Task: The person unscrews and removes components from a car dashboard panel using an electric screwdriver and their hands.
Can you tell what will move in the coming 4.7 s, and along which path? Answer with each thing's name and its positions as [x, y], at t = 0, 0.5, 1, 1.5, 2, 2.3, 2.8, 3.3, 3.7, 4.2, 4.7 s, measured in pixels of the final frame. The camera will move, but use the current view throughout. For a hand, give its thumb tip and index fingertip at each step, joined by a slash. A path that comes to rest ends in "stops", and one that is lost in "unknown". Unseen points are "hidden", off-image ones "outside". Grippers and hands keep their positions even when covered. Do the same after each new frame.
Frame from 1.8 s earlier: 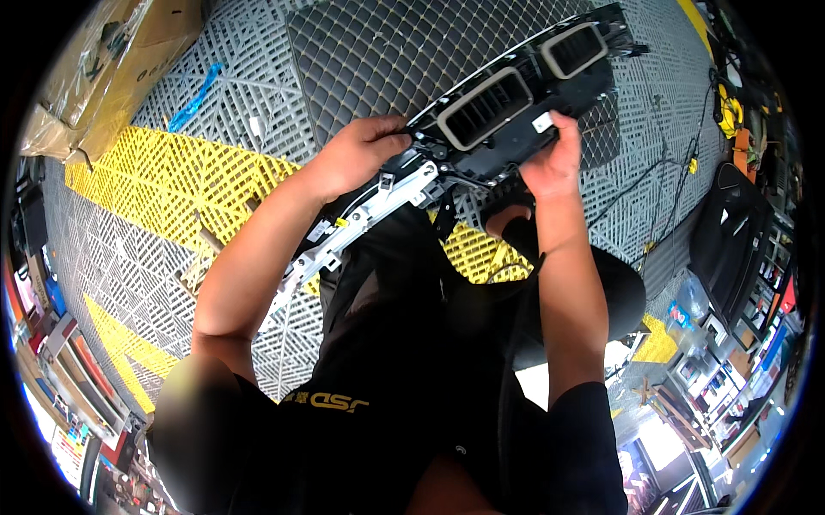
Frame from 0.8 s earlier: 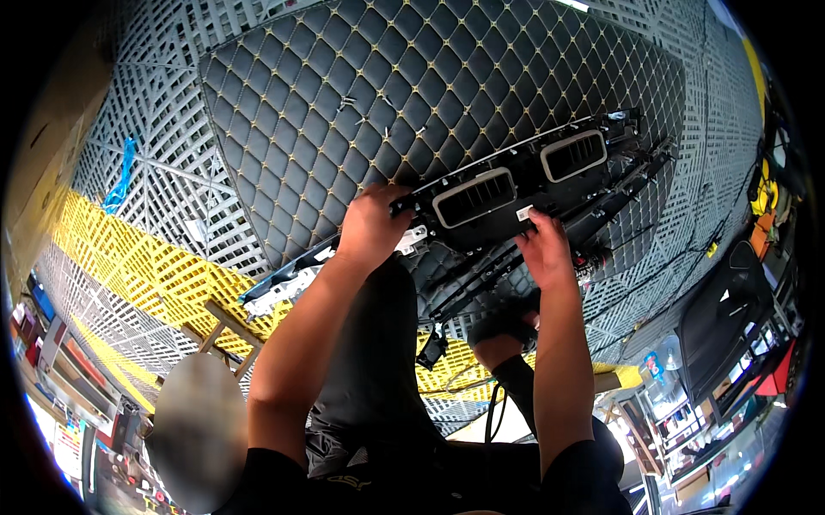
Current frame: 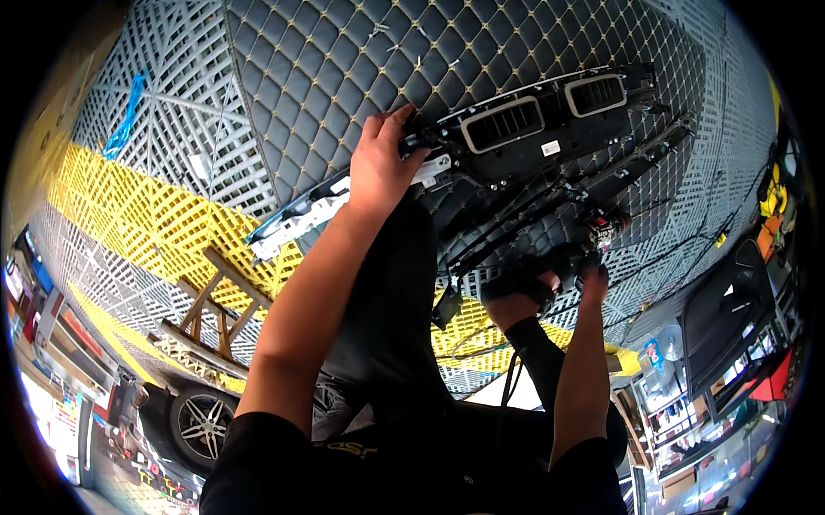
cordless electric screwdriver with long bit: [602, 229] [602, 227] [676, 338] [600, 410] [589, 401] [595, 401] [595, 397] [617, 358] [606, 344] [635, 324] [482, 335]
small silver screw: [380, 27] [380, 27] [374, 30] [408, 96] [444, 179] [446, 179] [440, 143] [452, 129] [436, 135] [444, 134] [382, 155]
left hand: [425, 152]/[409, 108] [339, 83]/[331, 72] [376, 38]/[362, 32] [423, 172]/[442, 171] [444, 179]/[467, 190] [446, 175]/[466, 185] [446, 158]/[466, 163] [442, 149]/[455, 142] [442, 145]/[454, 135] [441, 145]/[454, 135] [404, 130]/[393, 104]
right hand: [589, 261]/[599, 260] [591, 246]/[617, 229] [649, 352]/[654, 327] [566, 422]/[574, 385] [558, 413]/[568, 382] [562, 410]/[573, 380] [571, 401]/[576, 378] [596, 388]/[593, 369] [593, 379]/[613, 346] [639, 380]/[661, 317] [522, 366]/[555, 300]

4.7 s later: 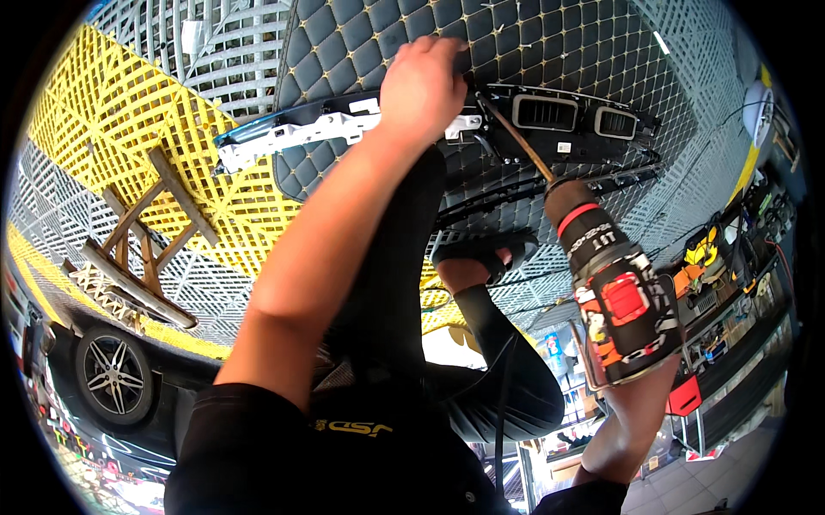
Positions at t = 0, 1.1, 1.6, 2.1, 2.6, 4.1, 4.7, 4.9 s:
cordless electric screwdriver with long bit: [615, 290] [633, 236] [616, 301] [611, 353] [587, 339] [597, 290] [649, 401] [612, 387]
left hand: [455, 78]/[458, 50] [460, 94]/[462, 75] [464, 101]/[468, 80] [474, 109]/[476, 80] [480, 110]/[475, 82] [480, 105]/[475, 85] [477, 104]/[468, 83] [464, 16]/[462, 5]
right hand: [575, 324]/[613, 275] [623, 309]/[658, 253] [583, 337]/[626, 272] [556, 370]/[587, 332] [549, 355]/[561, 330] [586, 337]/[632, 237] [602, 406]/[635, 367] [580, 385]/[600, 368]

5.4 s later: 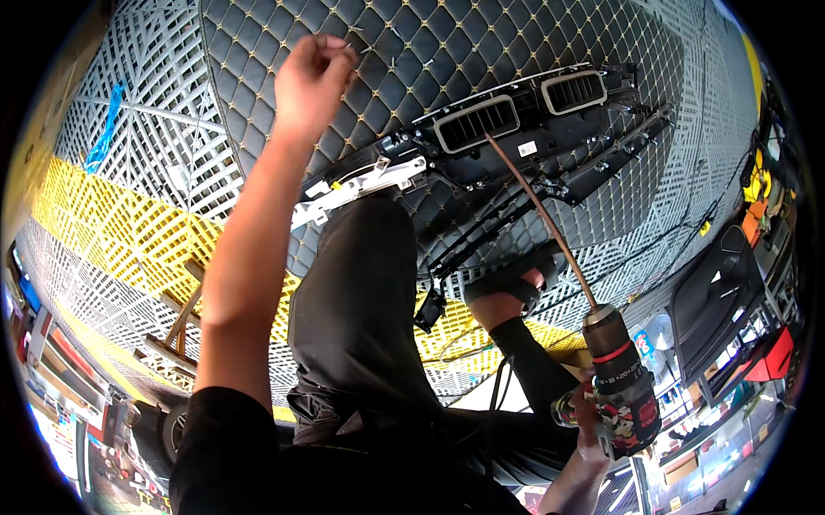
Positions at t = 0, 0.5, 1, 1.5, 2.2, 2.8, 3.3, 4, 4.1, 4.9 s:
black dashboard vent and control panel: [467, 139] [467, 139] [467, 139] [467, 139] [432, 135] [446, 148] [452, 163] [455, 169] [454, 166] [420, 152]
cordless electric screwdriver with long bit: [624, 393] [582, 405] [577, 400] [583, 421] [638, 410] [637, 408] [635, 407] [633, 391] [632, 390] [622, 388]
small silver screw: [347, 46] [427, 164] [440, 172] [509, 120] [642, 114] [643, 121] [635, 110] [625, 128] [627, 128] [607, 133]
left hand: [345, 53]/[345, 46] [416, 151]/[439, 160] [428, 166]/[451, 169] [514, 126]/[543, 135] [591, 80]/[581, 57] [622, 110]/[591, 89] [611, 155]/[602, 133] [613, 154]/[595, 132] [612, 158]/[592, 136] [590, 108]/[562, 95]
right hand: [583, 400]/[598, 372] [546, 403]/[562, 387] [529, 405]/[537, 388] [530, 415]/[541, 399] [599, 405]/[604, 389] [605, 401]/[606, 387] [598, 398]/[603, 392] [610, 392]/[595, 377] [610, 391]/[595, 376] [593, 391]/[586, 373]

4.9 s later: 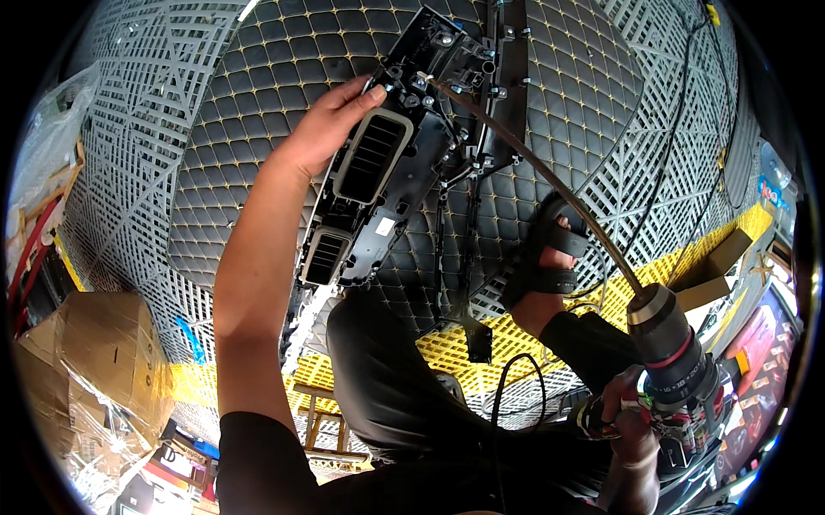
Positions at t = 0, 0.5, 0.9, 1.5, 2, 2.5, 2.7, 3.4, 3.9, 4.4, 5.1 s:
black dashboard vent and control panel: [346, 245] [343, 241] [342, 240] [360, 251] [368, 253] [370, 254] [373, 253] [374, 254] [370, 257] [359, 234] [340, 227]
cordless electric screwdriver with long bit: [681, 384] [677, 380] [684, 374] [674, 381] [674, 381] [651, 415] [649, 415] [649, 409] [667, 396] [762, 331] [583, 171]
small silver screw: [424, 77] [424, 82] [430, 88] [449, 97] [461, 104] [462, 108] hidden hidden hidden hidden hidden
left hand: [380, 85]/[381, 87] [387, 93]/[389, 78] [386, 87]/[390, 83] [420, 111]/[420, 85] [426, 116]/[428, 86] [435, 127]/[431, 90] [437, 128]/[429, 89] [438, 130]/[430, 90] [437, 129]/[429, 90] [397, 92]/[394, 68] [311, 194]/[299, 168]
right hand: [614, 414]/[619, 377] [604, 413]/[612, 377] [616, 414]/[620, 377] [610, 411]/[612, 385] [614, 411]/[616, 376] [608, 410]/[617, 374] [609, 410]/[620, 374] [611, 405]/[628, 367] [618, 399]/[640, 361] [726, 362]/[754, 330] [610, 192]/[605, 144]

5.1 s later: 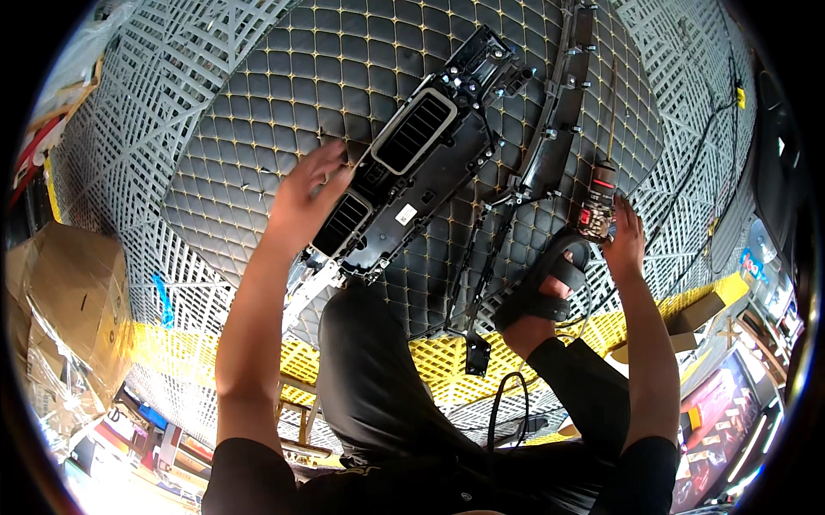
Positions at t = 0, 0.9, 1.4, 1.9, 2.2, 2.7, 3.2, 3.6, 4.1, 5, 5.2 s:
black dashboard vent and control panel: [363, 216] [405, 271] [431, 285] [429, 286] [433, 286] [438, 306] [435, 340] [401, 429] hidden hidden hidden
cordless electric screwdriver with long bit: [597, 212] [621, 240] stops
left hand: [344, 176]/[333, 147] [334, 349]/[326, 334] [354, 382]/[347, 375] [366, 381]/[340, 359] [378, 379]/[338, 344] [385, 395]/[337, 361] [377, 396]/[322, 364] [347, 428]/[277, 465] outside outside outside
right hand: [609, 235]/[615, 192] [495, 205]/[443, 184] [485, 232]/[417, 189] [504, 232]/[419, 191] [496, 223]/[420, 191] [496, 235]/[419, 208] [512, 288]/[410, 243] [662, 287]/[629, 249] unknown

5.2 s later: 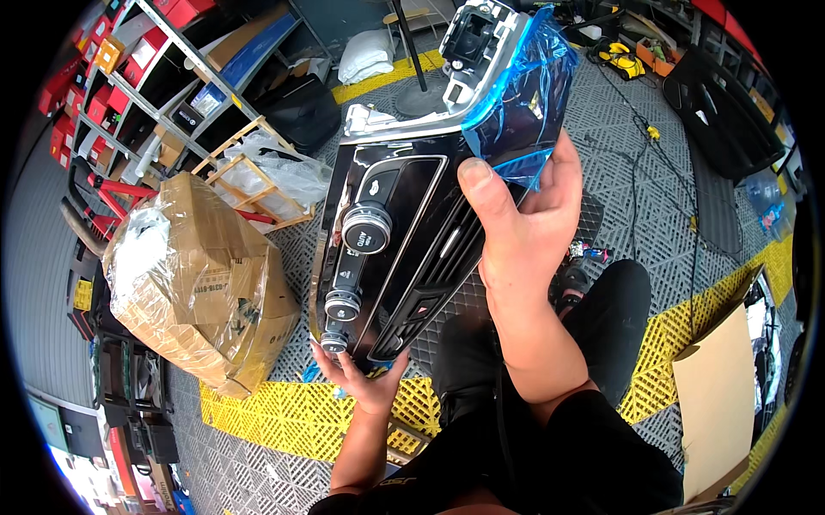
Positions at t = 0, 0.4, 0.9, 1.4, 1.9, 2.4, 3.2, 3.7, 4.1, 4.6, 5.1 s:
black dashboard vent and control panel: [393, 267] [399, 266] [413, 271] [433, 246] [439, 249] [436, 254] [444, 254] [441, 255] [451, 255] stops
left hand: [406, 350]/[335, 349] [408, 351]/[340, 349] [409, 351]/[343, 356] [419, 350]/[326, 299] [417, 346]/[324, 292] [411, 345]/[336, 294] [411, 342]/[339, 297] [412, 346]/[341, 296] stops
right hand: [465, 165]/[532, 113] [503, 154]/[546, 113] [519, 165]/[570, 111] [542, 95]/[556, 79] [544, 99]/[548, 91] [555, 104]/[552, 93] [602, 117]/[584, 95] [616, 119]/[592, 96] [605, 119]/[573, 98] [588, 125]/[563, 109] [593, 121]/[564, 102]

